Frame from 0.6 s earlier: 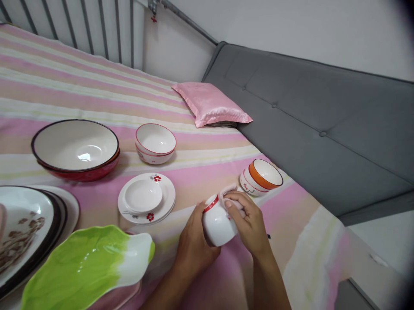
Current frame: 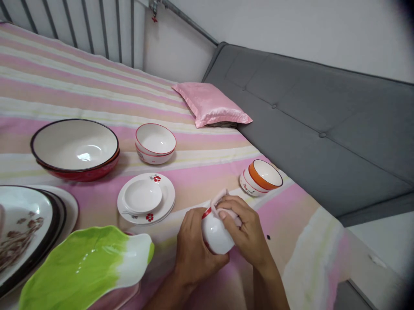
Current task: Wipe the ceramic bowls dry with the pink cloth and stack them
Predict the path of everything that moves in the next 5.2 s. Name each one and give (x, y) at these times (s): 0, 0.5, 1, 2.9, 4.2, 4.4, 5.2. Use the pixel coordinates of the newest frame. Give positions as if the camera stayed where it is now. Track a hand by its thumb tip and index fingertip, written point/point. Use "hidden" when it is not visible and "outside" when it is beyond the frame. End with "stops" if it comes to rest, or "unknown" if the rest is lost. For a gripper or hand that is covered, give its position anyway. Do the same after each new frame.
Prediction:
white ceramic bowl with red foot and floral pattern: (219, 231) (218, 225) (216, 219) hidden (214, 209) (213, 207) (212, 204)
pink cloth: (224, 207) (209, 216) (237, 215) (209, 234) (226, 219) (222, 210) (222, 205)
left hand: (217, 244)/(213, 219) (214, 229)/(212, 215) (216, 233)/(205, 205) (218, 230)/(212, 209) (214, 252)/(220, 214) (214, 237)/(213, 210) (204, 226)/(198, 200)
right hand: (222, 212)/(216, 213) (205, 224)/(201, 221) (238, 192)/(229, 193) (213, 213)/(207, 203) (224, 198)/(233, 188) (222, 201)/(228, 186) (217, 204)/(229, 188)

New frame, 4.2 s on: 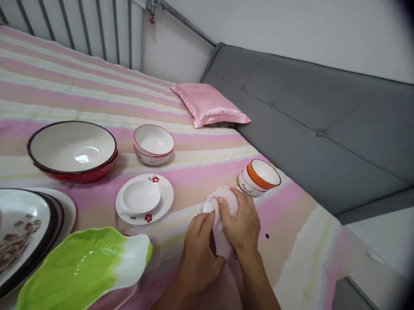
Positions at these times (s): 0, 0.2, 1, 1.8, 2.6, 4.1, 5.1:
white ceramic bowl with red foot and floral pattern: (212, 209) (211, 208) (210, 204) (204, 203) (216, 208) (203, 195) (204, 195)
pink cloth: (224, 219) (220, 210) (220, 205) (214, 202) (229, 205) (217, 197) (219, 203)
left hand: (213, 252)/(218, 214) (212, 237)/(211, 210) (202, 226)/(196, 200) (211, 221)/(193, 213) (219, 234)/(206, 213) (206, 213)/(191, 207) (204, 209)/(190, 204)
right hand: (222, 198)/(231, 188) (219, 201)/(226, 186) (215, 204)/(226, 188) (215, 204)/(219, 193) (227, 196)/(232, 189) (222, 206)/(235, 183) (206, 220)/(213, 198)

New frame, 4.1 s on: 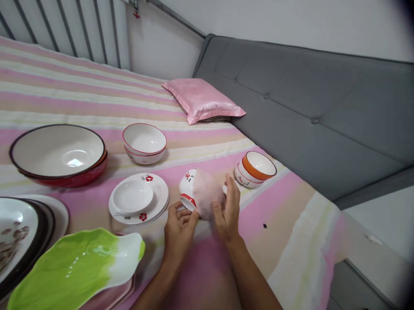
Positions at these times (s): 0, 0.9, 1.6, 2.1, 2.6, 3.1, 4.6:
white ceramic bowl with red foot and floral pattern: (196, 191) (197, 191) (208, 203) (203, 198) (201, 194) (201, 196) (200, 192)
pink cloth: (209, 192) (212, 198) (219, 202) (216, 200) (216, 199) (216, 198) (216, 195)
left hand: (199, 209)/(185, 204) (197, 205)/(184, 201) (206, 223)/(193, 194) (204, 215)/(188, 197) (202, 208)/(188, 200) (199, 205)/(193, 214) (200, 213)/(186, 194)
right hand: (214, 200)/(226, 177) (200, 216)/(207, 193) (211, 215)/(213, 195) (207, 220)/(209, 195) (206, 219)/(209, 197) (205, 223)/(208, 193) (202, 219)/(211, 191)

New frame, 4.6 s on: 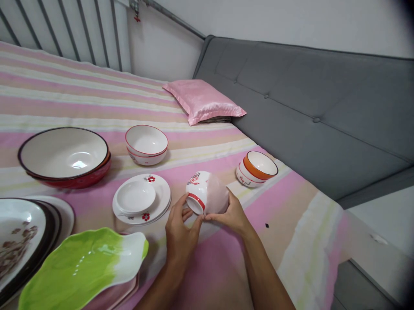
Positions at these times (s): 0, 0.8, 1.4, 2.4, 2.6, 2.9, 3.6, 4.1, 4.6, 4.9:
left hand: (202, 213)/(187, 194) (202, 207)/(186, 200) (201, 207)/(186, 201) (200, 207)/(186, 200) (200, 206)/(186, 200) (199, 206)/(186, 200) (199, 206)/(187, 199) (199, 205)/(187, 203) (196, 202)/(185, 203) (204, 209)/(195, 209)
right hand: (204, 218)/(213, 191) (205, 222)/(209, 194) (225, 197)/(225, 175) (205, 206)/(221, 180) (220, 200)/(227, 181) (225, 195)/(226, 192) (215, 203)/(217, 185) (205, 211)/(213, 185) (200, 214)/(208, 183) (209, 214)/(217, 183)

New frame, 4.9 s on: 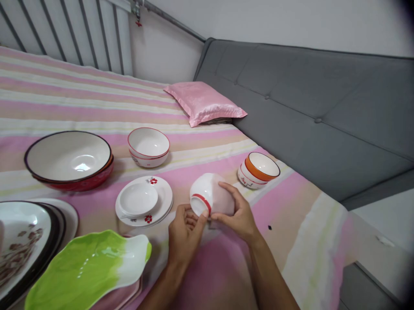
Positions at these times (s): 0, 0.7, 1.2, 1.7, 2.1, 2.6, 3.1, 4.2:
white ceramic bowl with red foot and floral pattern: (207, 195) (208, 197) (204, 195) (203, 197) (200, 194) (200, 194) (198, 193) (201, 194)
pink cloth: (223, 197) (221, 198) (218, 197) (215, 196) stops
left hand: (207, 211)/(197, 210) (204, 216)/(200, 195) (205, 216)/(190, 195) (203, 211)/(188, 199) (201, 209)/(186, 201) (196, 215)/(189, 193) (196, 214)/(184, 197) (200, 210)/(186, 199)

